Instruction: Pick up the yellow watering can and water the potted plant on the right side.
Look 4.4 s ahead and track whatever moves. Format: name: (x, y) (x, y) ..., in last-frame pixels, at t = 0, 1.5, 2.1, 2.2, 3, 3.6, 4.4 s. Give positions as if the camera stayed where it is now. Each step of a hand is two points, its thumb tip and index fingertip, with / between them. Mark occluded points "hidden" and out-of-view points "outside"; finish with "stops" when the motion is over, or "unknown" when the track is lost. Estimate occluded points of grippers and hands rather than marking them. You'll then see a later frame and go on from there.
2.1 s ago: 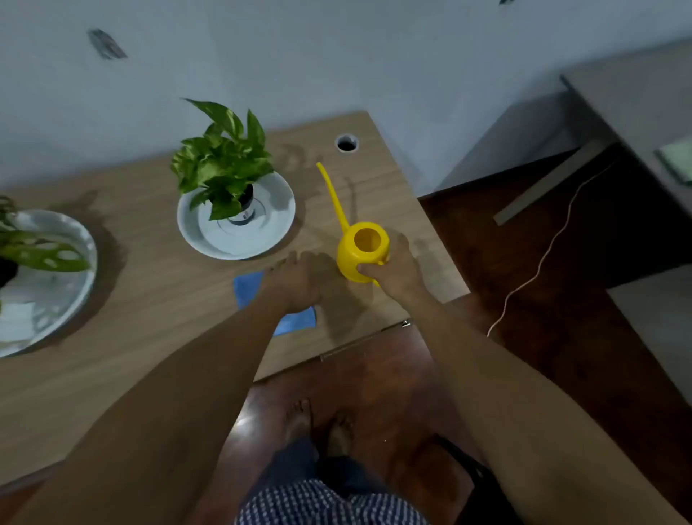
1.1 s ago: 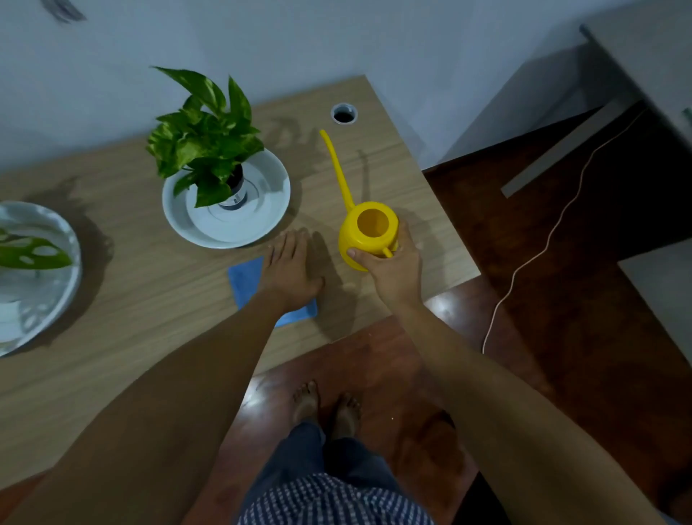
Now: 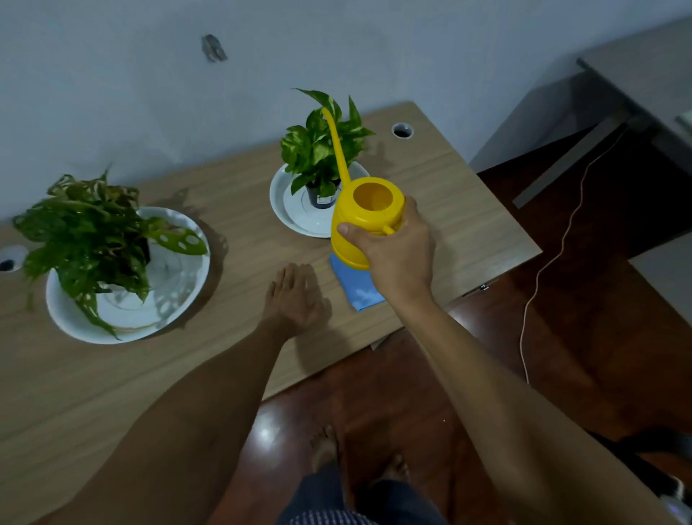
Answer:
yellow watering can: (367, 219) (366, 225) (372, 211) (369, 212) (390, 225) (374, 223) (392, 222)
right hand: (343, 224)/(383, 197) (341, 219)/(383, 199) (346, 201)/(390, 184) (343, 200)/(386, 183) (366, 213)/(410, 202) (348, 212)/(392, 195) (365, 210)/(413, 198)

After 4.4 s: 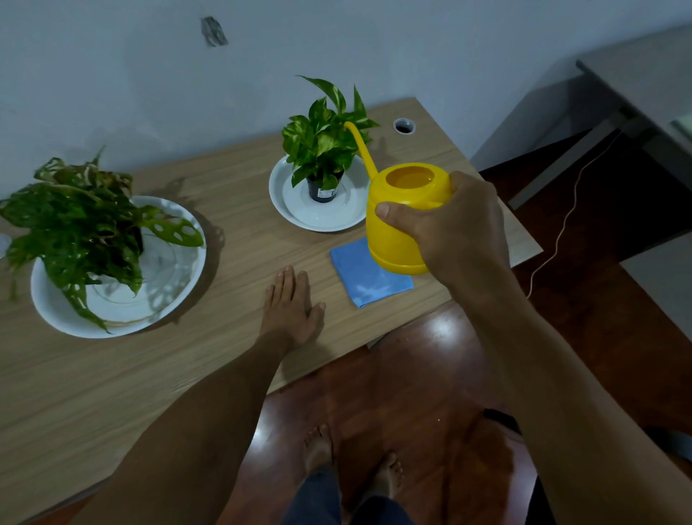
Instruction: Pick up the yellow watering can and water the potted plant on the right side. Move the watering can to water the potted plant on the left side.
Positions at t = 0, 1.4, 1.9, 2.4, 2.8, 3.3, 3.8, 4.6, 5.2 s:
yellow watering can: (405, 212) (403, 205) (383, 205) (396, 221) (402, 219) (308, 246) (125, 336) (74, 320) (82, 335)
left hand: (321, 303)/(298, 271) (321, 303)/(299, 272) (320, 303)/(299, 272) (320, 303)/(299, 271) (320, 302)/(297, 271) (245, 341)/(207, 314) (178, 381)/(141, 356) (170, 386)/(136, 360) (172, 385)/(137, 360)
right hand: (378, 198)/(426, 188) (379, 189)/(426, 178) (355, 191)/(401, 177) (369, 207)/(414, 198) (375, 208)/(420, 194) (264, 248)/(318, 202) (66, 357)/(135, 294) (1, 330)/(81, 263) (10, 351)/(81, 278)

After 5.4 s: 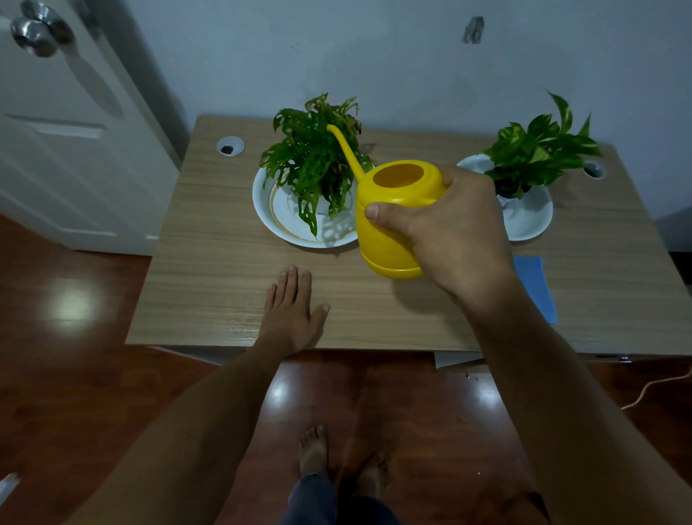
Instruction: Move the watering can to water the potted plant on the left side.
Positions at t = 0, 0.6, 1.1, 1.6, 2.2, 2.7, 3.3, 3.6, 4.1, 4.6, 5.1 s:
yellow watering can: (396, 213) (399, 200) (415, 214) (405, 225) (396, 198) (391, 221) (403, 198) (397, 213) (397, 230) (395, 235) (482, 258)
left hand: (323, 301)/(303, 270) (323, 302)/(303, 270) (322, 302)/(303, 271) (323, 301)/(303, 270) (323, 302)/(303, 270) (322, 302)/(302, 270) (322, 301)/(303, 270) (323, 302)/(303, 271) (324, 302)/(303, 270) (324, 307)/(305, 272) (379, 295)/(363, 257)
right hand: (367, 201)/(405, 175) (370, 187)/(404, 170) (386, 197)/(424, 186) (374, 213)/(415, 203) (363, 182)/(403, 165) (360, 210)/(394, 189) (374, 183)/(417, 159) (369, 201)/(406, 181) (372, 226)/(411, 204) (374, 233)/(411, 208) (486, 270)/(530, 227)

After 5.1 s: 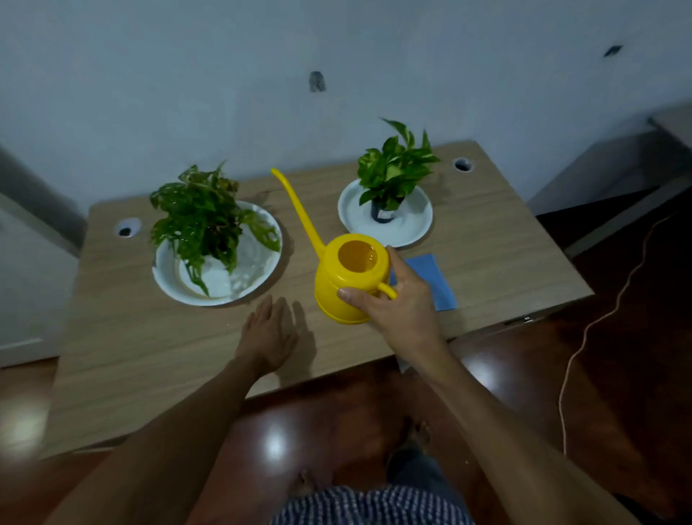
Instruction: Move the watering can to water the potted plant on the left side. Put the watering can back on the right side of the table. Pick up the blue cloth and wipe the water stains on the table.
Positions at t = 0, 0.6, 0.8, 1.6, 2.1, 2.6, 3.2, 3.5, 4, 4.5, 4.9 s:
yellow watering can: (351, 277) (502, 255) (518, 254) stops
blue cloth: (428, 283) (428, 283) (428, 283) (428, 283) (428, 283) (426, 284) (406, 275) (385, 296) (383, 280) (324, 251) (393, 265)
left hand: (296, 328)/(276, 297) (456, 295)/(427, 263) (478, 292)/(455, 253) (490, 291)/(469, 255) (425, 266)/(416, 259) (404, 274)/(402, 270) (378, 265)/(365, 262) (370, 290)/(366, 278) (334, 316)/(321, 298) (326, 329)/(310, 303) (329, 327)/(311, 299)
right hand: (340, 290)/(366, 246) (514, 262)/(532, 229) (529, 257)/(548, 232) (526, 258)/(546, 239) (492, 256)/(485, 242) (439, 266)/(439, 261) (423, 247)/(415, 229) (406, 282)/(391, 278) (377, 281)/(375, 266) (302, 258)/(309, 235) (373, 275)/(379, 252)

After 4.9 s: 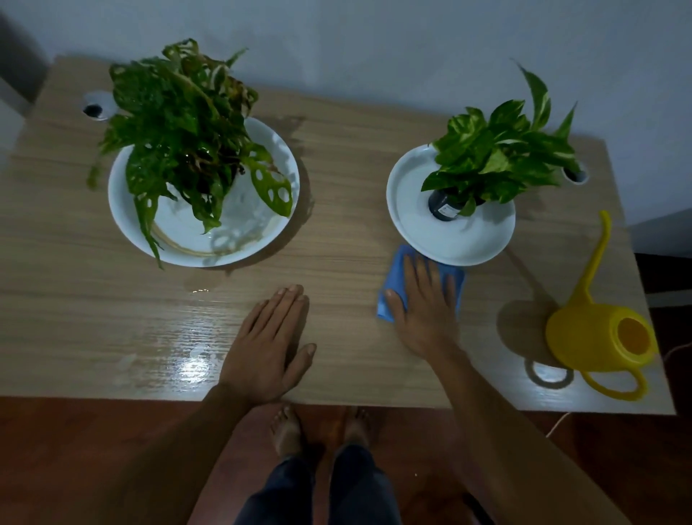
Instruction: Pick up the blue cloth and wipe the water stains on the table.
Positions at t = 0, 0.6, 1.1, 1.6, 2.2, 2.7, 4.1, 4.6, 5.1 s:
blue cloth: (422, 286) (357, 175) (356, 176) (310, 138) (326, 210) (253, 301) (85, 146) (92, 139) (38, 196)
left hand: (308, 345)/(298, 297) (312, 344)/(296, 297) (315, 341)/(299, 292) (311, 341)/(294, 293) (312, 333)/(295, 291) (106, 320)/(64, 281) (32, 301)/(6, 269) (30, 299)/(7, 267) (25, 298)/outside
right hand: (391, 290)/(411, 258) (340, 174)/(360, 152) (333, 169)/(358, 150) (286, 150)/(272, 127) (303, 217)/(298, 189) (230, 291)/(252, 258) (73, 148)/(104, 122) (90, 138)/(132, 119) (10, 211)/(12, 177)

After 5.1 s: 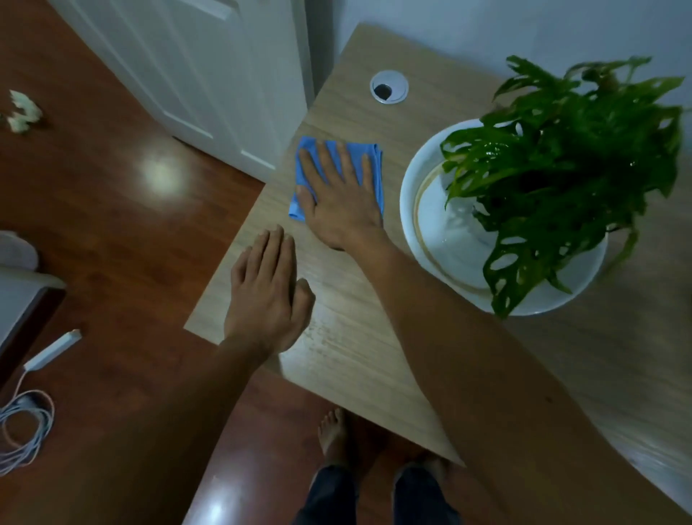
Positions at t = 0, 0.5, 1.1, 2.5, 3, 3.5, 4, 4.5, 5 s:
blue cloth: (337, 181) (372, 303) (379, 347) (634, 367) (631, 254) (642, 353) outside outside outside
left hand: (300, 281)/(283, 237) (272, 298)/(258, 266) (276, 293)/(266, 269) (541, 389)/(516, 338) (543, 382)/(520, 337) (554, 388)/(527, 340) outside outside outside
right hand: (305, 187)/(310, 151) (343, 316)/(339, 273) (355, 367)/(339, 326) (600, 364)/(602, 321) (607, 248)/(616, 215) (616, 351)/(623, 312) outside outside outside

